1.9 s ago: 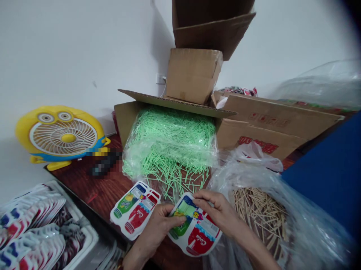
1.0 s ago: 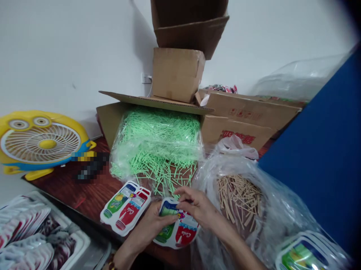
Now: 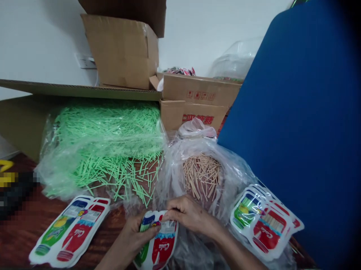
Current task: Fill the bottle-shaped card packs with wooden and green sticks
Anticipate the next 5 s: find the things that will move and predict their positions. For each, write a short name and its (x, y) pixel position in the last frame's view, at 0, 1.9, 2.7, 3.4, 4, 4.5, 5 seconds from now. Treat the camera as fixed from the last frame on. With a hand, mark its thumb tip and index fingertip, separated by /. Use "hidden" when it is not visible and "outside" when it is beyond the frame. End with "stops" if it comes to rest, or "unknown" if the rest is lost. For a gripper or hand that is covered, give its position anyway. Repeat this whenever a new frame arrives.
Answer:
bottle-shaped card pack: (156, 240) (152, 240) (157, 258) (165, 264) (161, 269) stops
bunch of wooden sticks: hidden (204, 166) (202, 197) (204, 215) (199, 222) (197, 222) (195, 221)
left hand: (162, 226)/(160, 231) (159, 227)/(154, 235) (165, 240)/(161, 247) (173, 250)/(171, 254) (169, 252)/(167, 258) (168, 252)/(166, 255) (169, 254)/(165, 262)
right hand: (163, 217)/(170, 223) (202, 170)/(200, 167) (198, 198)/(196, 197) (199, 215)/(192, 212) (194, 221)/(186, 220) (192, 224)/(183, 220) (191, 225)/(182, 222)

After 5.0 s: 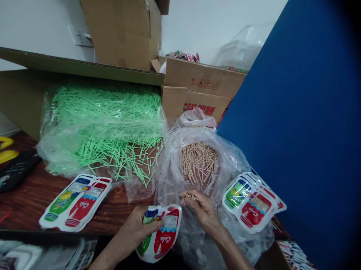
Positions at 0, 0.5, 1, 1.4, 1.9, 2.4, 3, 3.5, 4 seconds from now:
bottle-shaped card pack: (159, 232) (158, 232) (155, 232) (162, 236) (161, 231) (157, 214) (175, 199) (251, 201) (232, 188)
bunch of wooden sticks: (191, 197) (207, 165) (200, 173) (189, 184) (182, 192) (166, 205) hidden hidden hidden
left hand: (167, 221)/(163, 227) (165, 221)/(161, 228) (162, 220)/(161, 223) (166, 225)/(168, 224) (167, 220)/(169, 215) (164, 206)/(165, 207) (174, 198)/(166, 203) (183, 198)/(186, 191) (78, 191)/(73, 184)
right hand: (187, 200)/(179, 197) (206, 170)/(201, 169) unknown

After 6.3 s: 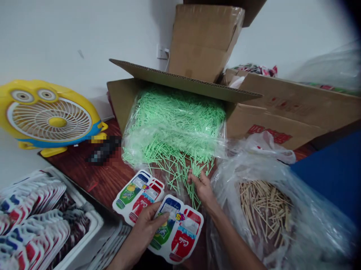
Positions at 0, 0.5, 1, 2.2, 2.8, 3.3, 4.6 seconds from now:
bottle-shaped card pack: (175, 229) (174, 232) (178, 237) (192, 254) (196, 252) (197, 249) (185, 224)
bunch of green sticks: (195, 172) (189, 182) (196, 184) (208, 193) (205, 204) (191, 216) (182, 204)
left hand: (174, 212)/(176, 210) (172, 213)/(173, 211) (175, 218)/(176, 217) (187, 221)/(186, 229) (190, 221)/(190, 228) (189, 214)/(190, 218) (180, 199)/(177, 212)
right hand: (191, 175)/(190, 172) (188, 185)/(185, 186) (191, 185)/(188, 184) (209, 186)/(207, 185) (200, 206)/(194, 200) (202, 206)/(192, 195) (199, 193)/(198, 199)

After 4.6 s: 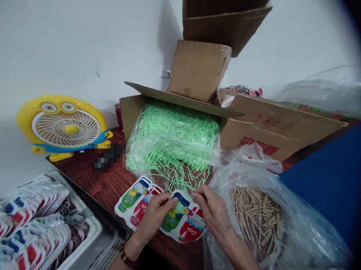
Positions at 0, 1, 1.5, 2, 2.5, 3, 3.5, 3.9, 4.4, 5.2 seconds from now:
bottle-shaped card pack: (183, 218) (194, 222) (203, 225) (211, 238) (222, 245) (226, 243) (224, 235) (215, 235) (214, 242) (222, 261)
bunch of green sticks: (180, 204) (189, 211) (196, 213) (204, 219) (212, 227) (215, 227) (212, 225) (205, 224) (203, 225) (210, 238)
left hand: (178, 200)/(176, 213) (193, 215)/(194, 210) (202, 222)/(200, 213) (216, 230)/(212, 221) (225, 238)/(221, 237) (230, 242)/(226, 238) (229, 235)/(219, 237) (222, 233)/(214, 230) (223, 235)/(214, 235) (234, 253)/(224, 252)
right hand: (195, 194)/(194, 200) (199, 207)/(197, 207) (207, 211)/(205, 212) (220, 222)/(219, 224) (229, 229)/(232, 237) (229, 228)/(237, 240) (259, 191)/(258, 192) (252, 192)/(255, 191) unknown

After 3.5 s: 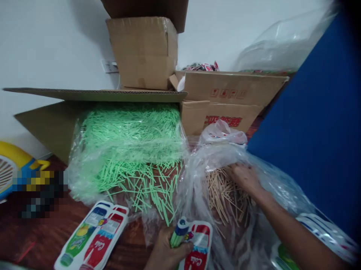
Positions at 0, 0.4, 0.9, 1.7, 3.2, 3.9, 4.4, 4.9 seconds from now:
bottle-shaped card pack: (192, 245) (184, 247) (181, 260) outside outside outside outside outside
bunch of green sticks: (178, 238) (172, 238) (168, 243) (170, 263) (186, 254) (191, 257) (189, 251) (189, 253)
bunch of wooden sticks: hidden hidden hidden (231, 218) (223, 244) (243, 251) (229, 264) outside
left hand: (195, 244)/(188, 248) (190, 242)/(184, 239) (189, 247)/(184, 248) outside (207, 268)/outside outside/(210, 269) (212, 269)/(208, 257) (211, 268)/(210, 246)

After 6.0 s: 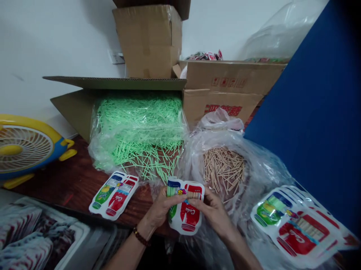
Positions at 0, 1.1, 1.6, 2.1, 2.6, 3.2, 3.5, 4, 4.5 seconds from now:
bottle-shaped card pack: (185, 205) (181, 201) (185, 199) (291, 225) (271, 207) stops
bunch of green sticks: (173, 191) (169, 193) (219, 198) (274, 202) hidden hidden hidden hidden hidden
bunch of wooden sticks: (193, 195) (192, 195) (245, 208) (316, 225) hidden hidden hidden hidden hidden
bunch of green sticks: hidden hidden hidden hidden hidden hidden hidden (160, 168) (163, 161)
left hand: (187, 197)/(187, 193) (180, 197)/(180, 195) (184, 202)/(183, 203) (188, 208)/(191, 204) (152, 199)/(156, 196) (107, 192)/(103, 186) (107, 190)/(104, 184) (109, 188)/(106, 183) (105, 183)/(103, 185)
right hand: (194, 199)/(192, 190) (190, 202)/(189, 192) (193, 205)/(191, 203) (304, 217)/(308, 213) (261, 205)/(260, 191) (167, 160)/(168, 160) (160, 168)/(162, 165) (159, 172)/(162, 165) (164, 168)/(162, 166)

